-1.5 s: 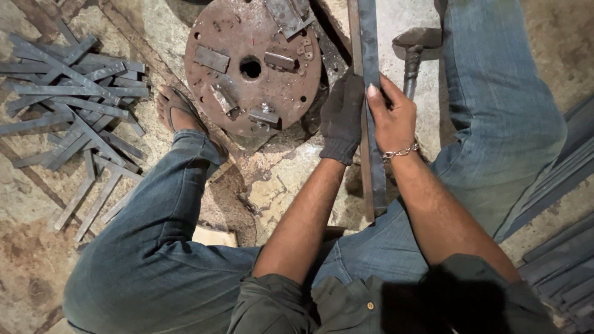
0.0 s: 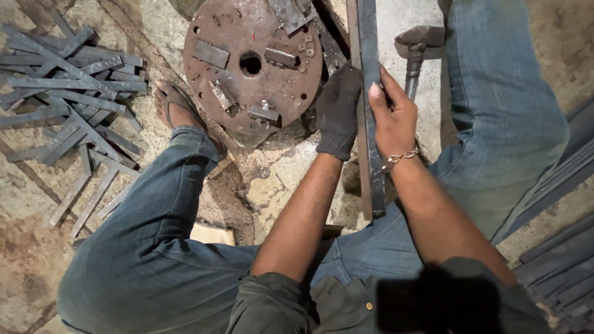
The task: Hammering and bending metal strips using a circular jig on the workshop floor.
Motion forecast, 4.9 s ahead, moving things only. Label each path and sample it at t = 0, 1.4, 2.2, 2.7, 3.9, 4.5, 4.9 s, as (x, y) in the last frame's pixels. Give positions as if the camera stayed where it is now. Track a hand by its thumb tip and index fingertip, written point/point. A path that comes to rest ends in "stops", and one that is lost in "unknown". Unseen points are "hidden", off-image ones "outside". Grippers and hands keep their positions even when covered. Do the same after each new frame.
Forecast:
blue-gray flat metal strip: (372, 100) (372, 103) (326, 107) (302, 94) (295, 86) (293, 85) (286, 87)
rusty brown straight metal bar: (360, 107) (358, 115) (327, 144) (286, 168) stops
metal-handled hammer: (412, 79) (412, 79) (412, 79) (412, 79) (417, 92) (309, 133) (320, 139)
left hand: (352, 73)/(352, 64) (355, 79)/(353, 69) (341, 147)/(336, 146) (308, 136)/(298, 130) (279, 131)/(273, 135) (276, 133)/(271, 132) (275, 125)/(273, 130)
right hand: (372, 87)/(379, 67) (372, 90)/(377, 67) (340, 119)/(341, 108) (306, 96)/(301, 93) (412, 101)/(429, 98) (320, 141)/(339, 136) (323, 149)/(341, 143)

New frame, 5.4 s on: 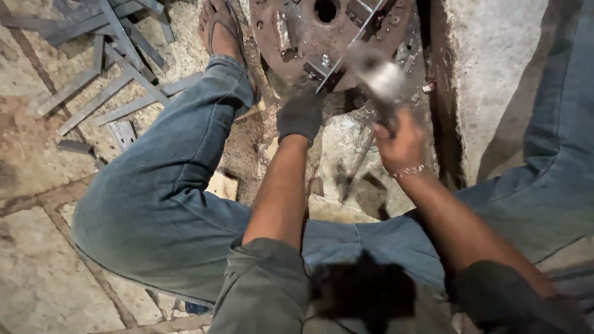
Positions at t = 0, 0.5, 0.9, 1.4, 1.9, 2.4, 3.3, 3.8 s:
blue-gray flat metal strip: (353, 45) (353, 52) (349, 55) (358, 43) (356, 37) (357, 48) (350, 48) (362, 36)
metal-handled hammer: (385, 111) (388, 111) (395, 119) (398, 123) (393, 111) (398, 122) (396, 115) (367, 110)
left hand: (322, 90)/(316, 90) (318, 103)/(308, 106) (314, 107)/(306, 111) (327, 88)/(321, 92) (330, 75)/(324, 82) (322, 94)/(314, 96) (316, 102)/(311, 102) (329, 81)/(324, 84)
right hand: (375, 121)/(394, 122) (377, 121)/(393, 118) (379, 129)/(395, 119) (381, 129)/(398, 121) (379, 121)/(394, 114) (380, 129)/(397, 127) (381, 126)/(397, 123) (364, 130)/(382, 124)

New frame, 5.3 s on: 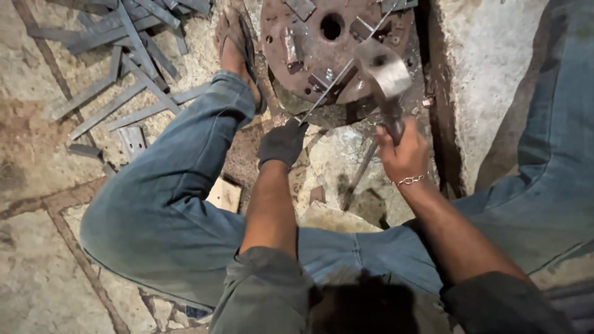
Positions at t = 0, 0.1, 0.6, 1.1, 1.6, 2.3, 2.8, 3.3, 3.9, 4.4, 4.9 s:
blue-gray flat metal strip: (347, 68) (347, 62) (355, 54) (357, 45) (364, 40) (376, 57) (382, 97) (496, 80) (452, 78) (469, 96) (452, 88)
rusty brown straight metal bar: (374, 144) (374, 144) (374, 144) (374, 144) (374, 144) (374, 144) (374, 144) (378, 135) (379, 124) (404, 94) (418, 96)
metal-handled hammer: (392, 116) (390, 109) (379, 120) (389, 129) (442, 91) (494, 97) stops
left hand: (305, 124)/(297, 125) (305, 124)/(295, 126) (320, 106)/(313, 108) (328, 91)/(317, 95) (333, 91)/(324, 98) (365, 142)/(352, 151) (368, 171)/(359, 180) (383, 133)/(362, 123) (386, 139)/(376, 127) (428, 71)/(419, 57) (433, 67)/(433, 61)
right hand: (378, 124)/(393, 123) (375, 121)/(394, 120) (370, 135)/(387, 131) (372, 132)/(393, 131) (425, 102)/(444, 108) (394, 114)/(366, 90) (380, 118)/(373, 110) (457, 80)/(481, 75) (434, 82)/(454, 82) (481, 80)/(480, 71) (462, 75)/(459, 64)

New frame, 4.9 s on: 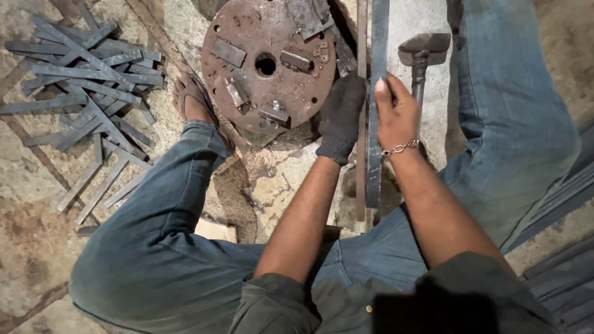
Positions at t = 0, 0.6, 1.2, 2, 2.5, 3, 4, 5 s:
blue-gray flat metal strip: (377, 96) (375, 96) (374, 96) (376, 99) (376, 100) (375, 100) (322, 95) (304, 93)
rusty brown straight metal bar: (362, 107) (363, 109) (362, 109) (364, 112) (364, 113) (363, 113) (345, 146) (329, 161)
left hand: (357, 82)/(360, 76) (358, 83)/(359, 72) (355, 81)/(357, 71) (358, 83)/(357, 72) (358, 81)/(357, 72) (358, 83)/(356, 74) (349, 143)/(346, 146) (283, 125)/(271, 129)
right hand: (378, 84)/(378, 74) (376, 83)/(377, 72) (375, 81)/(373, 71) (376, 82)/(376, 73) (376, 82)/(373, 74) (374, 82)/(373, 74) (332, 115)/(333, 96) (309, 100)/(305, 98)

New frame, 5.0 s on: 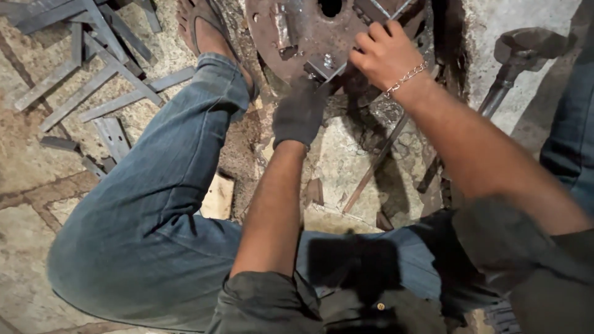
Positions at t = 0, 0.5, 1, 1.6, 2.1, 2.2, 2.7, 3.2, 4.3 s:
blue-gray flat metal strip: (364, 48) (359, 33) (362, 27) (362, 27) (362, 30) (363, 26) (365, 27) (358, 25) (365, 17)
metal-handled hammer: (489, 104) (496, 83) (492, 77) (367, 101) (434, 144) (390, 118) (416, 137) (413, 126) (366, 103)
left hand: (329, 86)/(310, 85) (323, 83)/(314, 81) (322, 80)/(314, 81) (315, 82)/(313, 76) stops
right hand: (366, 58)/(361, 54) (473, 69)/(519, 59) (473, 92)/(493, 92) (367, 122)/(387, 117) (392, 139)/(408, 126) (383, 133)/(398, 120) (380, 136)/(393, 127) (378, 136)/(389, 130) (365, 117)/(387, 113)

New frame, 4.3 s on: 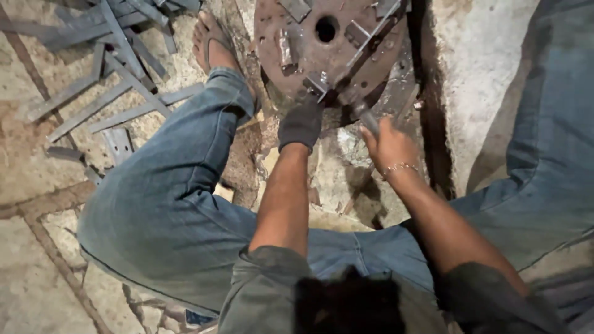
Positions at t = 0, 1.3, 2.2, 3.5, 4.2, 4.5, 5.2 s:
blue-gray flat metal strip: (364, 48) (444, 98) (482, 106) (434, 102) (433, 101) (431, 100) (434, 117)
rusty brown straight metal bar: (373, 160) (373, 160) (383, 156) (426, 121) (425, 124) (422, 123) (388, 140)
metal-handled hammer: (366, 116) (483, 113) stops
left hand: (320, 100)/(314, 104) (361, 98)/(345, 89) (386, 154)/(375, 148) (427, 67)/(427, 64) (426, 64)/(425, 63) (424, 63)/(419, 62) (393, 128)/(382, 127)
right hand: (365, 128)/(383, 126) (431, 108)/(442, 95) (477, 117)/(474, 105) (436, 105)/(430, 115) (436, 104)/(428, 113) (434, 103)/(427, 112) (445, 102)/(433, 109)

